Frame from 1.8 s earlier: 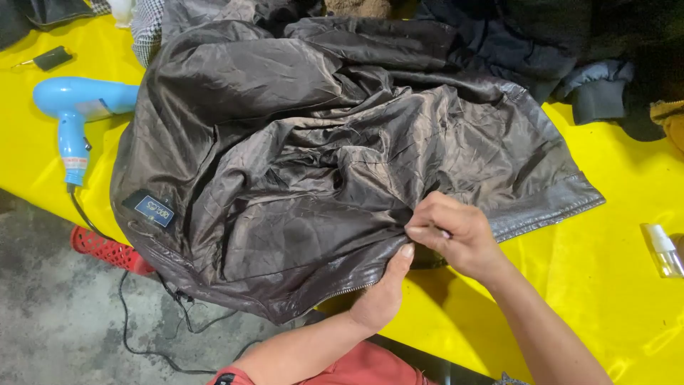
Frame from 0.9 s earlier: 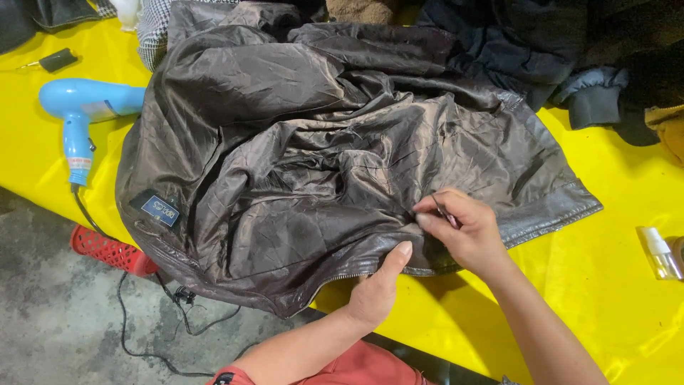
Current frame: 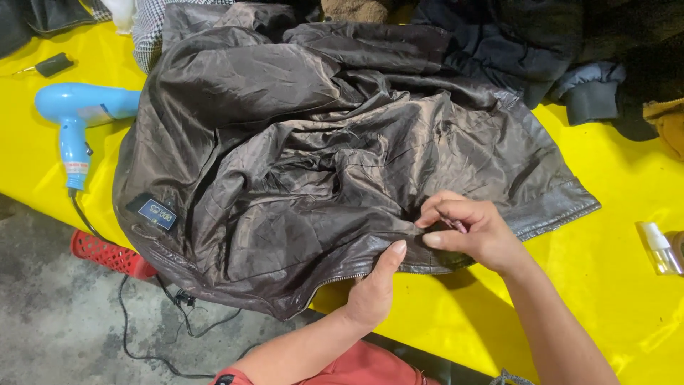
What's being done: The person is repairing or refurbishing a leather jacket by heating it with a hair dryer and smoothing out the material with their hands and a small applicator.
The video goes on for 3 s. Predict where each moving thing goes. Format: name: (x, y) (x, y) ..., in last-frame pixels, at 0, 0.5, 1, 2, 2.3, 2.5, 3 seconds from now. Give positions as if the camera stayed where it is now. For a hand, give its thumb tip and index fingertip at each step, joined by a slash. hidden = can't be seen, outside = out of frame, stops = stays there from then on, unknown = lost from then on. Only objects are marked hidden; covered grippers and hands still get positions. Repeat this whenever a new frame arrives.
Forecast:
pink-handled thread snips: (452, 222) (442, 215) (464, 217) (486, 182) (525, 183) (515, 180) (513, 186)
left hand: (403, 245)/(411, 228) (423, 259)/(432, 246) (399, 260)/(409, 254) (382, 246)/(388, 233) (394, 251)/(404, 254) (442, 274)/(442, 270) (435, 244)/(431, 226)
right hand: (426, 242)/(422, 230) (414, 223)/(420, 226) (431, 239)/(434, 228) (470, 181)/(469, 173) (501, 184)/(497, 184) (490, 183)/(485, 181) (482, 191)/(486, 177)

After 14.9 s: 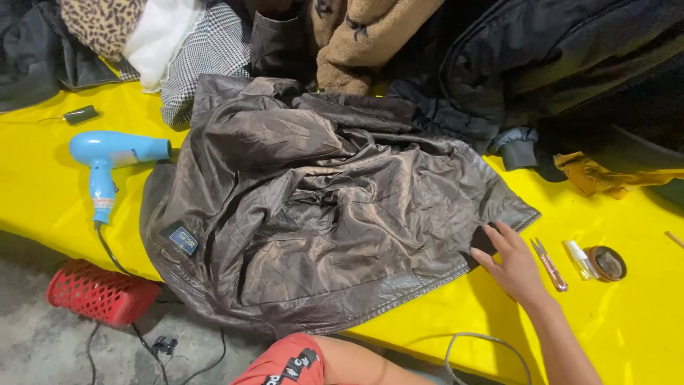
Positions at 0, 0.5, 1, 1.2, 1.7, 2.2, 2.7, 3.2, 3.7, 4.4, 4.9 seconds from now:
right hand: (477, 254)/(485, 230) (476, 248)/(494, 227) (469, 219)/(477, 193) (433, 206)/(444, 184) (396, 207)/(401, 182) (423, 207)/(434, 185) (439, 248)/(449, 219) (448, 254)/(458, 230) (420, 200)/(430, 178) (460, 237)/(469, 218) (461, 233)/(470, 217)

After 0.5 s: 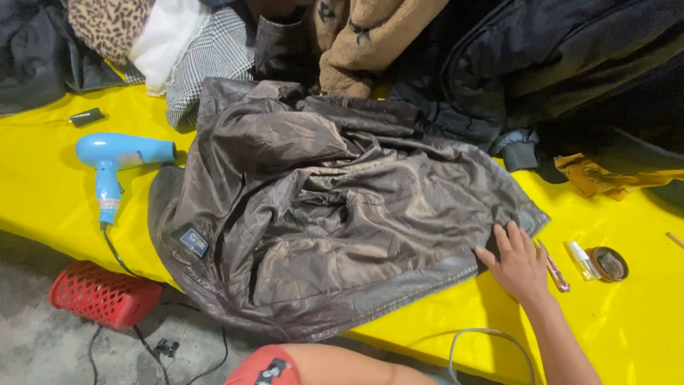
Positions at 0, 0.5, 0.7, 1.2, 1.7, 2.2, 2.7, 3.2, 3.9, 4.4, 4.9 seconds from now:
right hand: (477, 249)/(496, 228) (470, 220)/(478, 194) (435, 207)/(445, 186) (397, 209)/(403, 184) (425, 209)/(435, 187) (441, 249)/(450, 220) (450, 254)/(459, 232) (421, 201)/(431, 180) (461, 238)/(470, 219) stops

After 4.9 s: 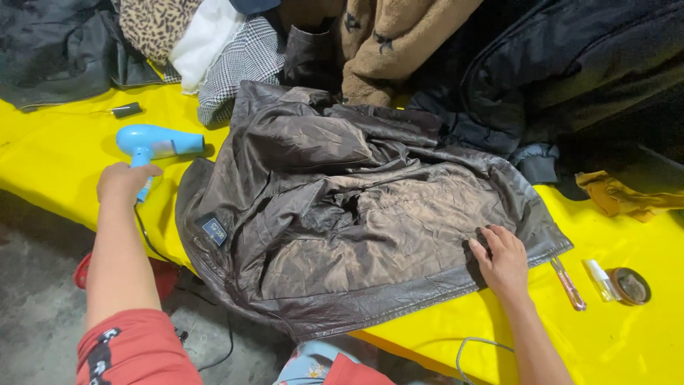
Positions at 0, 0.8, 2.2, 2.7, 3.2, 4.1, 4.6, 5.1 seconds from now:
blue hair dryer: (149, 145) (180, 165) (314, 173) (333, 215) (276, 179) (145, 146) stops
left hand: (162, 170)/(137, 178) (191, 238)/(192, 204) (316, 224)/(303, 198) (326, 269)/(319, 242) (255, 230)/(252, 199) (136, 155)/(136, 175) (353, 240)/(363, 211) (338, 276)/(351, 232)
right hand: (473, 242)/(482, 230) (473, 241)/(482, 228) (471, 243)/(480, 230) (471, 242)/(480, 229) (472, 242)/(481, 228) (469, 244)/(478, 225) (412, 261)/(414, 229) (464, 240)/(483, 219)

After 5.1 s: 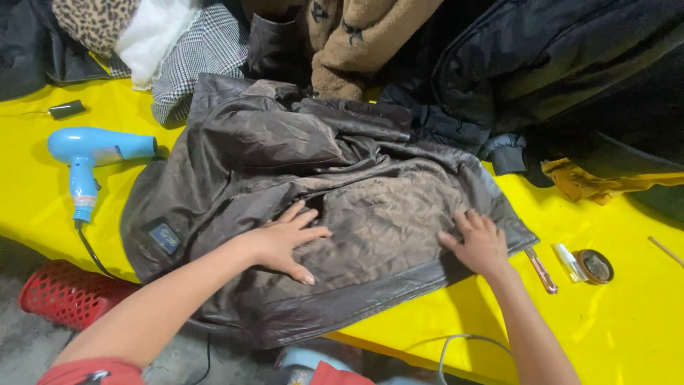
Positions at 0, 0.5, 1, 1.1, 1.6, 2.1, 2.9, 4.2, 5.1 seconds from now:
brown leather jacket: (310, 211) (302, 208) (300, 209) (294, 211) (276, 216) (280, 217) (282, 212) (283, 212) (287, 206)
left hand: (314, 283)/(326, 235) (302, 239)/(304, 237) (342, 197)/(345, 194) (335, 201)/(335, 200) (381, 224)/(385, 187) (385, 225)/(373, 181) (389, 222)/(382, 178) (390, 293)/(402, 228) (400, 212)/(398, 194)
right hand: (440, 235)/(456, 214) (476, 198)/(492, 184) (500, 191)/(503, 192) (484, 209)/(485, 208) (424, 184)/(436, 173) (420, 208)/(431, 187) (420, 265)/(430, 230) (430, 264)/(447, 229) (387, 243)/(400, 208)

